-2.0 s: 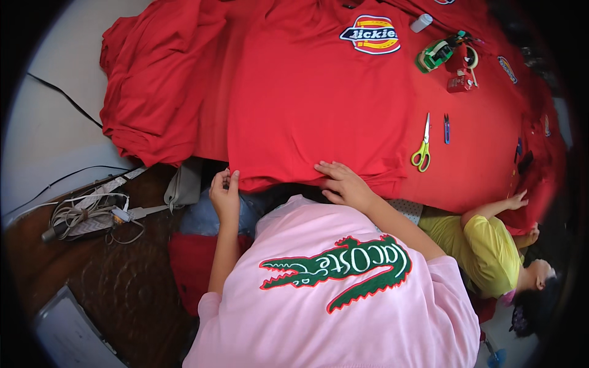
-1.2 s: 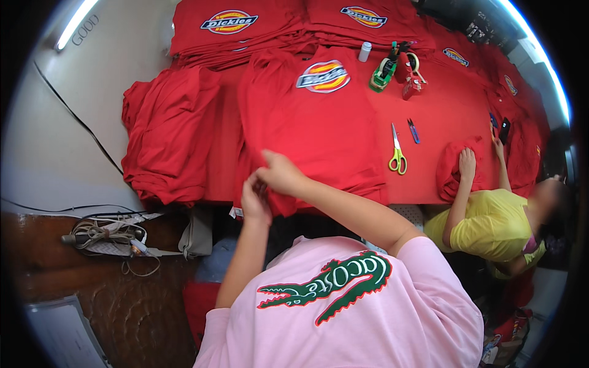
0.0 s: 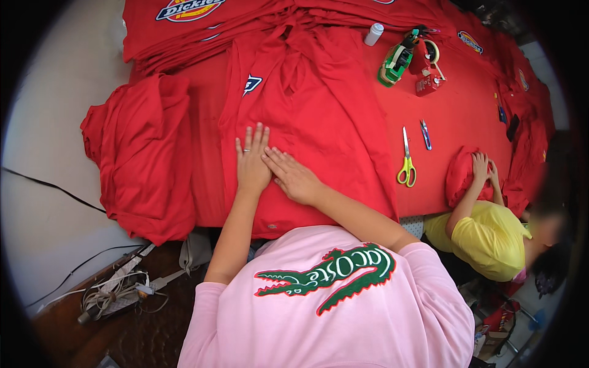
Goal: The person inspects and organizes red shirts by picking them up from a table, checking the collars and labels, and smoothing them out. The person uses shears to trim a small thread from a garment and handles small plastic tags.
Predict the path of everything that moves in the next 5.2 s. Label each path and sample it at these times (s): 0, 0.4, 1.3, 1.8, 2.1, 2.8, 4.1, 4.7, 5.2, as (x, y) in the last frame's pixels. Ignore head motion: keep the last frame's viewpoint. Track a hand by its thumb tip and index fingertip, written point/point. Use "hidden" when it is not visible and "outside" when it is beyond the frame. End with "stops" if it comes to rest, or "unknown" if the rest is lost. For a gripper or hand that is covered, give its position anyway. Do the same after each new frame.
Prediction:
red Dickies tank top: (304, 133) (301, 133) (304, 139) (303, 141) (319, 130) (393, 98) (307, 157) (311, 168) (305, 179)
left hand: (274, 151)/(268, 129) (271, 149)/(261, 125) (255, 207)/(234, 191) (269, 223)/(274, 223) (301, 223)/(297, 199) unknown
right hand: (276, 180)/(267, 157) (330, 127)/(340, 103) (360, 187)/(373, 165) (319, 235)/(312, 213) (325, 221)/(312, 198) unknown

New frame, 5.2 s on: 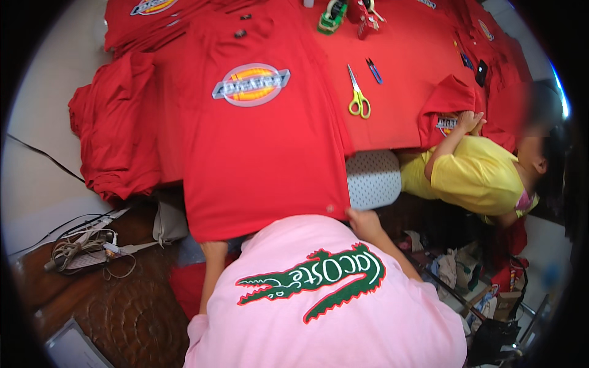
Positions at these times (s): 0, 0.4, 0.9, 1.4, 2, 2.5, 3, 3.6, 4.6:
red Dickies tank top: (262, 133) (262, 132) (260, 125) (253, 120) (253, 110) (240, 89) (249, 105) (249, 108) (253, 98)
left hand: (226, 230)/(211, 216) (230, 210)/(228, 217) (185, 131)/(185, 127) (210, 79)/(217, 80) (184, 77)/(189, 80) (151, 48)/(194, 39) (169, 46)/(203, 48) (172, 48)/(202, 52) (247, 40)/(248, 40)
right hand: (352, 220)/(349, 213) (344, 171)/(346, 168) (315, 92)/(319, 95) (278, 56)/(265, 62) (316, 21)/(300, 28) (294, 8)/(268, 23) (301, 16)/(284, 29) (297, 19)/(283, 32) (367, 34)/(388, 42)

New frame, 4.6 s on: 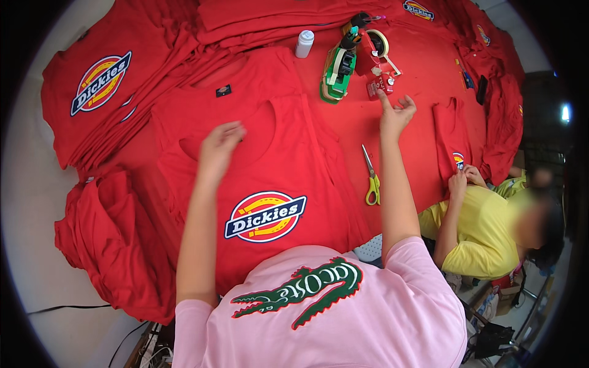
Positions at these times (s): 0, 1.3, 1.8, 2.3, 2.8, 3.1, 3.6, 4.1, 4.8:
red Dickies tank top: (265, 212) (270, 217) (269, 212) (267, 212) (269, 228) (277, 245) (259, 248) (259, 239) (257, 246)
small red can with white nozzle: (379, 87) (328, 118) (350, 99) (362, 105) stops
left hand: (236, 130)/(234, 123) (281, 111)/(286, 113) (275, 111)/(280, 114) (265, 115)/(278, 115) (261, 191)/(248, 173) (277, 230)/(274, 233) (251, 210)/(259, 222) (251, 200)/(266, 200) (250, 198)/(258, 215)
right hand: (378, 90)/(401, 95) (336, 121)/(322, 111) (348, 107)/(352, 93) (362, 117)/(380, 107) (285, 193)/(282, 192) (297, 228)/(296, 220) (251, 255)/(265, 250) (253, 229)/(267, 227) (245, 235)/(259, 231)

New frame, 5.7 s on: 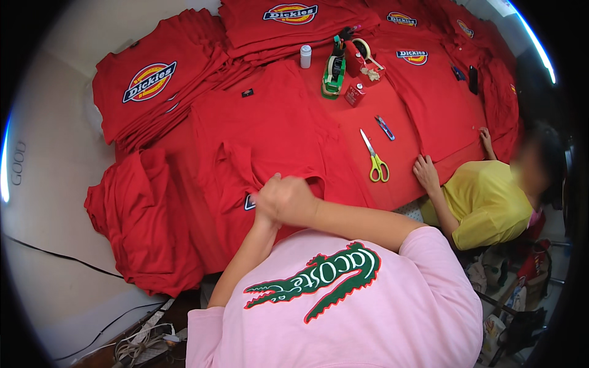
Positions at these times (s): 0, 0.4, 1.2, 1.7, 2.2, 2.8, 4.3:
left hand: (278, 181)/(286, 175) (263, 161)/(274, 177) (266, 164)/(273, 175) (269, 162)/(276, 174) (268, 160)/(278, 169) (271, 165)/(282, 172) (271, 166)/(273, 179)
right hand: (261, 188)/(277, 189) (281, 162)/(292, 173) (270, 198)/(278, 195) (276, 177)/(283, 175) (270, 171)/(279, 172) (274, 173)/(281, 175) (259, 210)/(271, 209)

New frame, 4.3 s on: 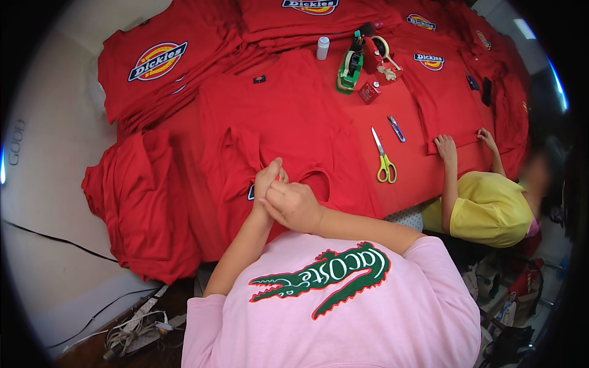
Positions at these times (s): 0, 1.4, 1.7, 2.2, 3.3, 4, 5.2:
left hand: (278, 158)/(279, 171) (272, 159)/(279, 170) (259, 148)/(267, 168) (277, 153)/(289, 160) (267, 151)/(272, 169) (286, 157)/(294, 158) (279, 162)/(287, 168)
right hand: (263, 203)/(275, 202) (267, 186)/(269, 183) (295, 136)/(298, 155) (274, 164)/(284, 162) (290, 143)/(294, 159) (277, 171)/(288, 169) (280, 163)/(286, 165)

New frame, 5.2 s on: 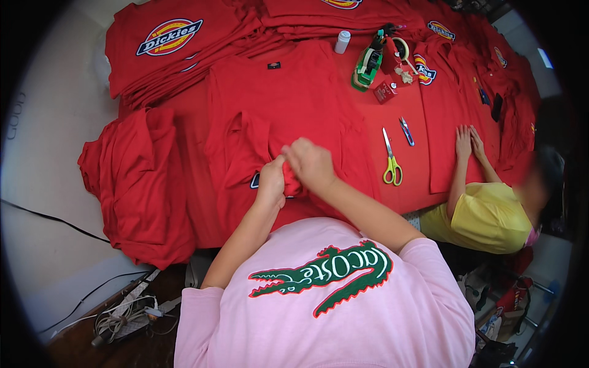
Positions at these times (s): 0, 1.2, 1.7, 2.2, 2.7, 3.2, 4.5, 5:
left hand: (284, 153)/(293, 160) (282, 149)/(291, 157) (279, 156)/(290, 156) (275, 137)/(289, 148) (280, 136)/(287, 147) (282, 132)/(287, 145) (284, 139)/(292, 147) (283, 140)/(281, 156)
right hand: (286, 154)/(293, 156) (273, 169)/(287, 170) (265, 171)/(280, 175) (305, 125)/(307, 145) (306, 143)/(302, 148) (291, 146)/(301, 145) (291, 149)/(299, 151) (271, 189)/(280, 187)

